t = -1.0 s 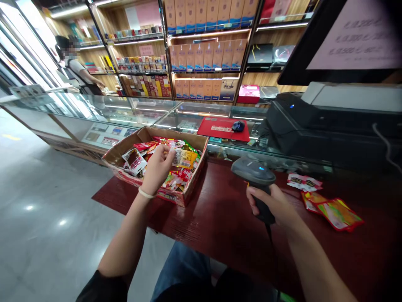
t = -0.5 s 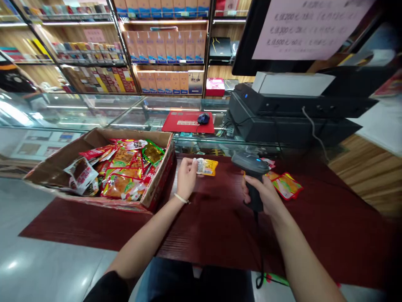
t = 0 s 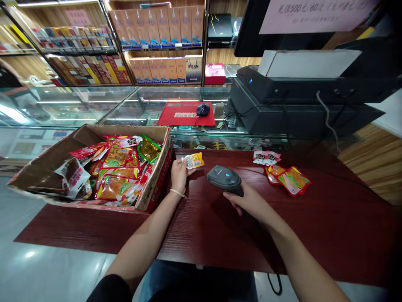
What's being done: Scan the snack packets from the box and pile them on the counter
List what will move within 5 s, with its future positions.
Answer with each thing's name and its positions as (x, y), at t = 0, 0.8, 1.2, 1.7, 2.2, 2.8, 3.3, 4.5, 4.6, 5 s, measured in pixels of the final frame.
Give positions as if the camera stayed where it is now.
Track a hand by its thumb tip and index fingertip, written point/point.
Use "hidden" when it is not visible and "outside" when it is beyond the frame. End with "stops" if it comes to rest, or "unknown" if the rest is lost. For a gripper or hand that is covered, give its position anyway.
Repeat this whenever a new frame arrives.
black handheld barcode scanner: (227, 184) (281, 165) (350, 168) (372, 172) (350, 169) (236, 167) (213, 172) (261, 165) (263, 168) (250, 171)
small yellow and white snack packet: (193, 160) (203, 160) (254, 156) (275, 169) (265, 174) stops
red and green snack packet: hidden hidden hidden hidden hidden hidden (119, 169) (212, 169) (212, 165) (190, 174)
left hand: (186, 158)/(185, 161) (201, 160)/(195, 162) (254, 154)/(246, 156) (269, 176)/(269, 176) (260, 181)/(265, 176) (114, 156)/(117, 152) (118, 178)/(119, 170) (196, 171)/(192, 166) (204, 171)/(204, 163) (198, 173)/(200, 172)
right hand: (223, 193)/(224, 183) (271, 170)/(274, 174) (340, 167)/(335, 173) (362, 170)/(351, 174) (339, 168)/(329, 170) (227, 171)/(229, 177) (207, 179)/(205, 181) (251, 172)/(251, 180) (255, 171)/(254, 177) (243, 175)/(244, 179)

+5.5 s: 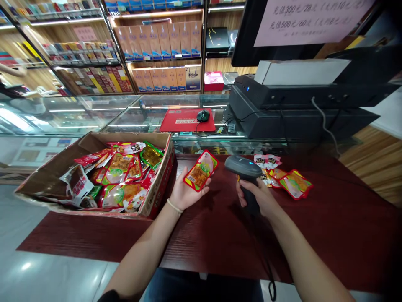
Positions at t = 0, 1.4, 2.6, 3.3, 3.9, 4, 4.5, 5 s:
black handheld barcode scanner: (246, 175) (241, 181) (389, 176) (250, 180) (236, 183) (236, 181) (259, 173) (234, 180)
red and green snack packet: (201, 171) (189, 162) (273, 170) stops
red and green snack packet: (119, 166) (119, 166) (119, 166) (119, 166) (118, 165) (114, 160) (201, 166) (199, 171)
left hand: (187, 166)/(204, 169) (192, 169)/(189, 164) (273, 175)/(275, 168) (111, 165)/(109, 160) (120, 178)/(114, 165) (114, 170)/(110, 165) (198, 171)/(195, 164) (200, 173)/(199, 168)
right hand: (239, 181)/(242, 185) (236, 191)/(241, 192) (378, 177)/(362, 176) (241, 182)/(238, 182) (229, 187)/(226, 187) (230, 187)/(227, 187) (250, 179)/(247, 180) (230, 189)/(232, 184)

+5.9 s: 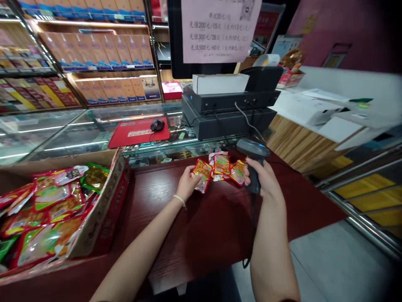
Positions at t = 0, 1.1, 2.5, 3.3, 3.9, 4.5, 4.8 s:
black handheld barcode scanner: (253, 158) (200, 159) (127, 163) (195, 172) (189, 174) (186, 181) (205, 167)
red and green snack packet: (202, 175) hidden (221, 168) stops
small clear and pink snack packet: hidden hidden (81, 161) (160, 177) (159, 176) (159, 175) (162, 175)
left hand: (202, 175)/(197, 168) (113, 175)/(120, 164) (63, 170)/(74, 165) (154, 180)/(155, 178) (156, 180)/(154, 177) (154, 179)/(155, 175) (159, 179)/(154, 176)
right hand: (247, 159)/(250, 163) (191, 165)/(191, 164) (116, 178)/(127, 177) (190, 180)/(192, 180) (183, 185)/(192, 187) (181, 194)/(188, 193) (201, 178)/(208, 179)

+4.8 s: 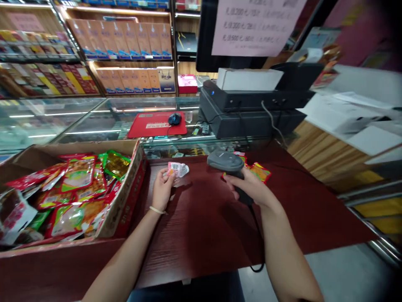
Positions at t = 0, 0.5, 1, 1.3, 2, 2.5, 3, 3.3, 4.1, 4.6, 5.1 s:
black handheld barcode scanner: (229, 167) (323, 185) (325, 191) (286, 184) (170, 183) (172, 186) (197, 181) (227, 169) stops
small clear and pink snack packet: (178, 169) (244, 178) (258, 173) stops
long red snack packet: hidden hidden hidden hidden hidden (118, 189) (86, 151) (173, 166) (179, 170) (174, 171) (180, 178)
left hand: (177, 174)/(172, 170) (245, 176)/(244, 172) (253, 174)/(257, 171) (223, 181)/(226, 176) (95, 198)/(95, 202) (109, 195)/(106, 199) (16, 170)/(22, 167) (137, 173)/(140, 170) (167, 179)/(175, 173) (157, 177)/(168, 171) (174, 188)/(177, 178)
right hand: (224, 178)/(229, 180) (312, 187)/(308, 191) (313, 193)/(311, 199) (273, 189)/(277, 200) (159, 195)/(166, 195) (160, 199)/(167, 196) (187, 190)/(189, 187) (219, 175)/(218, 173) (222, 176)/(221, 175) stops

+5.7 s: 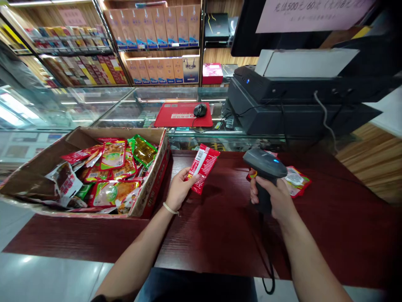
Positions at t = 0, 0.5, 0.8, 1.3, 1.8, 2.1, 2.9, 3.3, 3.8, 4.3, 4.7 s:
black handheld barcode scanner: (265, 171) (239, 183) (242, 183) (348, 171) outside (396, 180) (216, 182) (207, 181) (255, 168) (257, 172) (255, 174)
long red snack packet: (202, 168) (194, 165) (195, 165) (238, 172) (293, 168) (283, 169) stops
red and green snack packet: (112, 193) (112, 193) (112, 193) (112, 193) (112, 193) (112, 193) (112, 193) (106, 169) (197, 170) (203, 170) (204, 167)
left hand: (199, 176)/(197, 170) (187, 172)/(189, 165) (188, 172)/(190, 165) (226, 174)/(229, 169) (282, 178)/(290, 174) (279, 179)/(287, 174) (110, 184)/(111, 179) (101, 179)/(98, 178) (194, 172)/(195, 159) (194, 167)/(208, 168) (200, 174)/(205, 165)
right hand: (254, 177)/(252, 177) (233, 194)/(236, 190) (235, 196)/(239, 194) (329, 172)/(328, 182) (395, 180)/(377, 191) (377, 178)/(367, 191) (209, 193)/(213, 198) (199, 192)/(201, 192) (247, 176)/(242, 173) (251, 177)/(247, 176) (249, 178)/(246, 179)

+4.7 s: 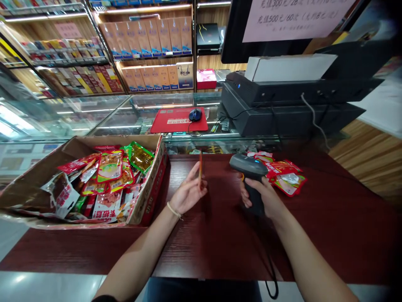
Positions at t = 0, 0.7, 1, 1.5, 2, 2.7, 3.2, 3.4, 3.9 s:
black handheld barcode scanner: (251, 174) (240, 178) (240, 178) (339, 166) outside (334, 168) (234, 174) (224, 174) (251, 169)
red and green snack packet: (201, 170) (198, 168) (198, 167) (239, 169) (294, 175) (291, 189) stops
left hand: (197, 178)/(202, 169) (194, 174)/(193, 168) (195, 174)/(193, 168) (233, 173)/(229, 166) (289, 175)/(289, 169) (181, 187)/(183, 172) (111, 168)/(107, 156) (121, 180)/(117, 162) (103, 166)/(104, 162)
right hand: (244, 179)/(242, 181) (234, 187)/(240, 190) (235, 187)/(240, 191) (327, 169)/(324, 178) (396, 176)/(377, 177) (319, 169)/(310, 170) (222, 184)/(220, 177) (213, 186)/(212, 180) (240, 179)/(236, 174)

